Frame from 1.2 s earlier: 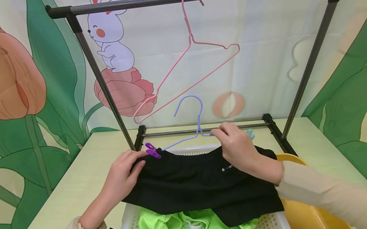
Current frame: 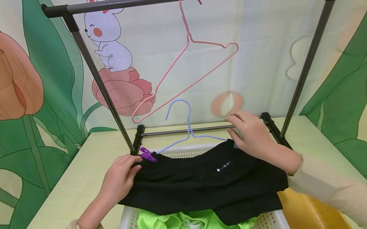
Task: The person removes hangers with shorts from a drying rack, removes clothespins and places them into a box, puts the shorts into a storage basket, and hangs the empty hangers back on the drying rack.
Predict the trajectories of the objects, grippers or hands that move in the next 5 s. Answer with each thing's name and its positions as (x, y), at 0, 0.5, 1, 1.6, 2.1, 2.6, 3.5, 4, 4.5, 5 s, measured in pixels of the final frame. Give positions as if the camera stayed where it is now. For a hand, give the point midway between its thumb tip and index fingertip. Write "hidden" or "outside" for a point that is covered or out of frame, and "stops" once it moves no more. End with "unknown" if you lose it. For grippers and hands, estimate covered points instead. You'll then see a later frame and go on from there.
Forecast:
light blue clothespin: (236, 144) (236, 141) (234, 138) (234, 138) (235, 138) (237, 138) (241, 135) (252, 130) (259, 132) (266, 136)
right hand: (217, 124) (221, 125) (225, 129) (225, 129) (226, 130) (229, 130) (234, 125) (244, 122) (249, 125) (255, 128)

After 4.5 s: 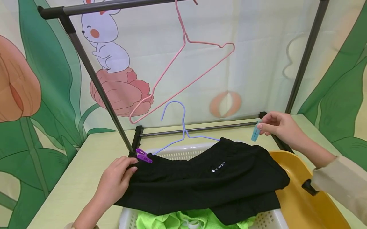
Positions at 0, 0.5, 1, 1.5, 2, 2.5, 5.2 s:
black shorts: (199, 181) (199, 181) (198, 182) (197, 182) (197, 181) (197, 180) (192, 170)
blue wire hanger: (185, 135) (185, 135) (183, 136) (181, 135) (180, 135) (178, 135) (147, 125)
light blue clothespin: (256, 131) (263, 135) (270, 143) (276, 153) (282, 161) (286, 167) hidden
purple clothespin: (142, 156) (142, 156) (141, 156) (140, 157) (138, 156) (136, 157) (108, 154)
right hand: (246, 124) (252, 127) (256, 133) (259, 142) (263, 150) (265, 158) unknown

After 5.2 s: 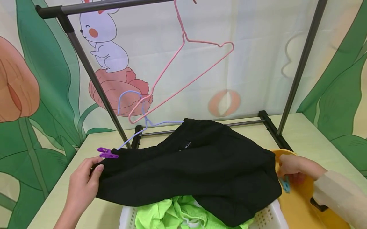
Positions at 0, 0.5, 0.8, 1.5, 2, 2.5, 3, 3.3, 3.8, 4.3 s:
black shorts: (192, 169) (186, 165) (183, 165) (175, 163) (167, 161) (164, 167) (171, 172) (174, 176) (178, 177) (181, 177)
blue wire hanger: (147, 124) (135, 122) (130, 123) (113, 116) (101, 114) (102, 119) (122, 125) (136, 128) (150, 129) (161, 130)
purple clothespin: (107, 153) (94, 153) (89, 155) (72, 154) (58, 151) (54, 153) (73, 153) (86, 153) (102, 150) (115, 150)
left hand: (108, 157) (98, 156) (94, 157) (81, 156) (68, 152) (66, 153) (82, 154) (91, 154) (103, 152) (113, 152)

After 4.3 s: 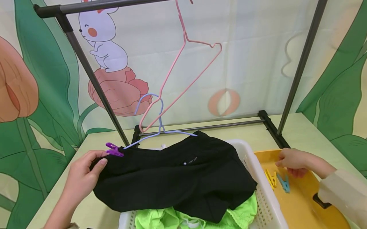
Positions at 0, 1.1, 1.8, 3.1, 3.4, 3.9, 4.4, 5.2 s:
blue wire hanger: (161, 130) (176, 136) (183, 139) stops
purple clothespin: (114, 150) (132, 152) (138, 154) (140, 156) stops
left hand: (113, 152) (127, 154) (132, 155) stops
right hand: (262, 161) (261, 161) (252, 155) (213, 150) (204, 151) (189, 152) (176, 145) (154, 144)

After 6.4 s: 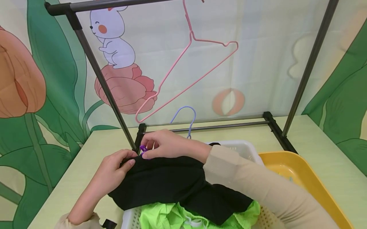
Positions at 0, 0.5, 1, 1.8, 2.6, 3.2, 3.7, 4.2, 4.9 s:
purple clothespin: (144, 151) (145, 152) (145, 152) (145, 147) (148, 143) (163, 146) (177, 149) (193, 154) (212, 150)
right hand: (144, 149) (143, 147) (143, 146) (143, 140) (147, 137) (160, 141) (172, 144) (185, 148) (204, 144)

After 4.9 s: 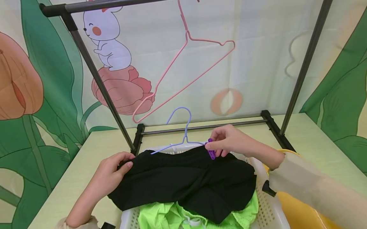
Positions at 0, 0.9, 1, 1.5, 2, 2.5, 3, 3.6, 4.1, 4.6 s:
purple clothespin: (210, 149) (235, 141) (237, 141) (249, 141) (259, 144) (266, 150) (271, 162) (274, 170) (279, 180) (282, 187)
right hand: (202, 143) (222, 134) (224, 133) (234, 135) (243, 136) (250, 142) (252, 150) (254, 159) (257, 167) (260, 173)

